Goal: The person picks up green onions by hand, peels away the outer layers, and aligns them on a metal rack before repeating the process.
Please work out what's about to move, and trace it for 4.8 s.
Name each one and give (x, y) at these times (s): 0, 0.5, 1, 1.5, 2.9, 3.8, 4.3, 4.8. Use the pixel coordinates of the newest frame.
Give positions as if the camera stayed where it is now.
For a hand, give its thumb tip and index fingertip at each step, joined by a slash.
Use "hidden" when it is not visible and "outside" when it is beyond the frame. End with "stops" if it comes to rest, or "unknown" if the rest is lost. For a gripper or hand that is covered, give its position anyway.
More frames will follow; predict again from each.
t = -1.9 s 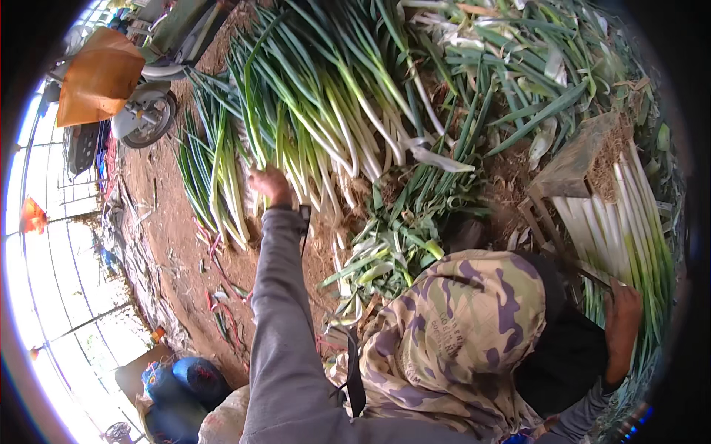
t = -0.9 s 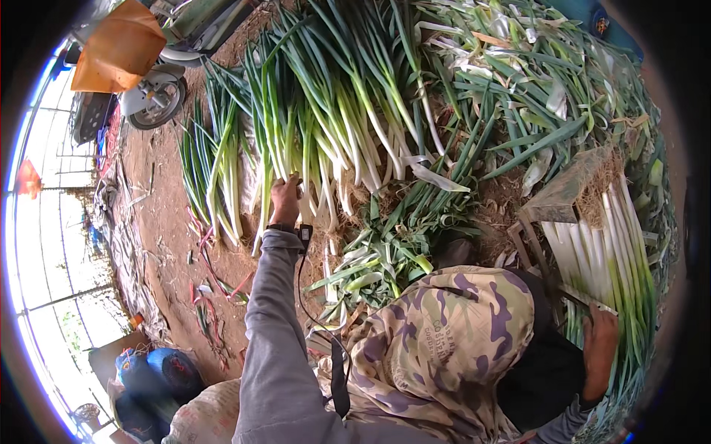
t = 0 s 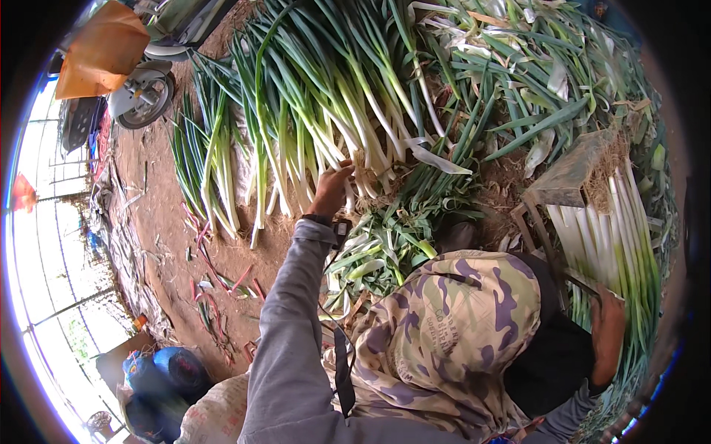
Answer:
curved green onion: hidden hidden hidden hidden (283, 110) (315, 106) (312, 105) (311, 142)
bunch of green onions: (330, 98) (324, 101) (327, 94) (347, 91) (368, 88) stops
left hand: (350, 167)/(354, 162) (381, 169)/(376, 158) (357, 167)/(355, 162) (412, 141)/(405, 133) (319, 136)/(316, 140) (345, 123)/(346, 127) (312, 146)/(311, 128) (304, 182)/(316, 174)

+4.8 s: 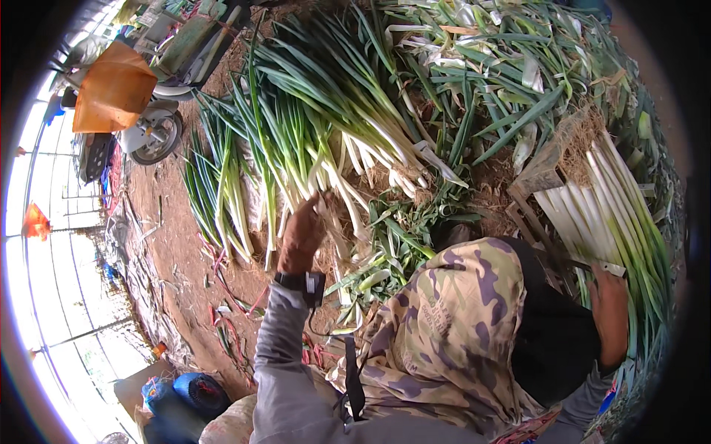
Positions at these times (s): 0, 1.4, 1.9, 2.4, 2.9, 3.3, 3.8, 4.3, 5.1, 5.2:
curved green onion: (318, 164) (605, 240) (574, 88) (490, 143) hidden hidden (642, 250) (634, 250) (645, 222) (644, 216)
green onion with bushy roots: hidden (621, 225) (567, 158) (493, 119) hidden hidden (642, 240) (637, 227) stops
left hand: (314, 200)/(325, 193) (599, 274)/(587, 253) (664, 121)/(640, 61) (533, 20)/outside unknown
right hand: (595, 286)/(598, 266) (613, 270)/(643, 233) (564, 243)/(568, 173) (495, 213)/(514, 158) unknown

